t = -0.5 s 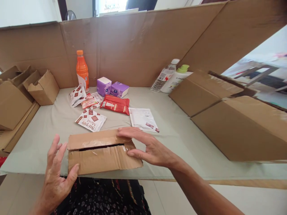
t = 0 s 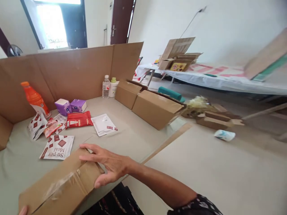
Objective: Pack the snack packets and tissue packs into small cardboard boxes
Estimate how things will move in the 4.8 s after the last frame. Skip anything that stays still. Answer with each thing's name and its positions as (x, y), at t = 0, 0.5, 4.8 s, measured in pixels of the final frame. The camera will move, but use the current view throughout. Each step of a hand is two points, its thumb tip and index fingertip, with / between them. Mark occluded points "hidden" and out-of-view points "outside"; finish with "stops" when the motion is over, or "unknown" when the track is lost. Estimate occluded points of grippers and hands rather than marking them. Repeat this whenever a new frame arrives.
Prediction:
taped small cardboard box: (63, 186) (152, 152) (121, 103)
right hand: (97, 198)/(79, 161) (181, 159)/(172, 139) (47, 134)/(50, 145)

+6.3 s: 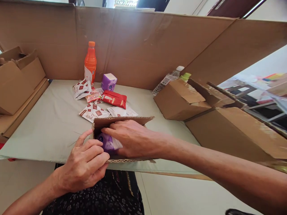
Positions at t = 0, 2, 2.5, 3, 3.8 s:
small cardboard box: (121, 139) hidden hidden (130, 138) (131, 146)
purple tissue pack: (109, 143) hidden hidden (119, 134) (118, 142)
purple tissue pack: (109, 82) (182, 113) (189, 120) (167, 129) (139, 141)
right hand: (115, 146)/(106, 137) (175, 119)/(166, 93) (186, 130)/(175, 98) (163, 135)/(143, 111) (142, 145)/(129, 134)

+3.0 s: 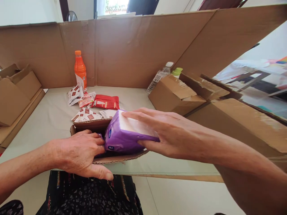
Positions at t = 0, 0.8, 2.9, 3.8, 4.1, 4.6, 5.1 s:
small cardboard box: (108, 142) (109, 149) (172, 135) (173, 116) stops
purple tissue pack: (100, 139) (95, 147) hidden hidden hidden hidden hidden
purple tissue pack: (130, 133) (119, 144) hidden hidden hidden hidden hidden
white snack packet: (109, 113) (109, 113) (109, 113) (109, 113) (109, 113) (100, 110) (100, 108)
left hand: (114, 179)/(105, 157) (101, 184)/(97, 160) (123, 136)/(134, 130) (154, 132)/(167, 122) (110, 138)/(113, 128) (84, 122)/(82, 113) (3, 100)/(4, 101)
right hand: (138, 137)/(118, 116) (127, 148)/(114, 138) (192, 158)/(191, 142) unknown

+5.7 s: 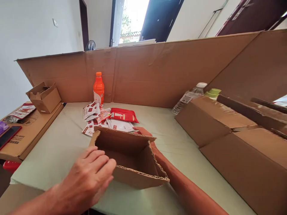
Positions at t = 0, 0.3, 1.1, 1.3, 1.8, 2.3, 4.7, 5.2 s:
small cardboard box with notched flaps: (128, 158) (130, 162) (123, 156) (120, 157) (120, 157) (127, 162) (110, 160) (108, 157)
red printed snack bag: (124, 115) (120, 113) (133, 103) (152, 89) (119, 122) (140, 127) (103, 156) (103, 156)
left hand: (108, 170)/(116, 165) (92, 158)/(102, 154) (92, 160)/(101, 153) (93, 155)/(91, 137) (133, 142)/(120, 117) (104, 167)/(107, 164) (79, 162)/(84, 155) (86, 112)/(84, 112)
right hand: (133, 131)/(130, 129) (126, 120)/(121, 112) (135, 103)/(137, 104) (156, 94)/(151, 96) (183, 148)/(131, 111) (141, 142)/(143, 125) unknown

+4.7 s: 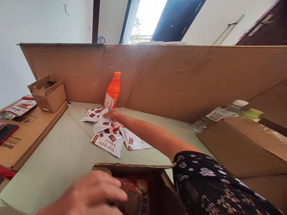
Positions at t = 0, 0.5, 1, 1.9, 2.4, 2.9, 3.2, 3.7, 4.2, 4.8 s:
small cardboard box with notched flaps: (135, 191) (131, 185) (131, 185) (131, 185) (135, 198) (131, 198) (135, 202) (138, 207) (140, 213) (123, 199)
red printed snack bag: (134, 194) (134, 194) (134, 194) (134, 194) (142, 192) (143, 195) (133, 205) (134, 213) outside (119, 201)
bunch of Super Meal packets: hidden (99, 113) (99, 113) (124, 93) hidden (236, 192) outside (117, 198) (120, 207) (123, 186)
left hand: (103, 206)/(109, 191) (93, 114)/(91, 114) (94, 115)/(92, 114) (129, 132)/(120, 101) unknown

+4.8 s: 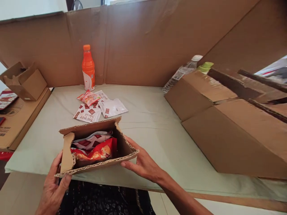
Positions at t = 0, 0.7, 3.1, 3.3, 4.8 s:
small cardboard box with notched flaps: (95, 149) (104, 143) (165, 95) stops
red printed snack bag: (96, 153) (103, 137) hidden hidden hidden
bunch of Super Meal packets: (92, 140) (104, 135) hidden hidden hidden
small open cardboard box: (25, 82) (25, 82) (40, 96) (57, 126) hidden
white snack packet: (113, 107) (113, 107) (113, 107) (113, 107) (115, 113)
left hand: (69, 171)/(63, 152) (78, 155)/(69, 139) (29, 100)/(30, 99) (27, 137)/(33, 135) unknown
right hand: (122, 166)/(120, 135) (130, 153)/(133, 120) unknown

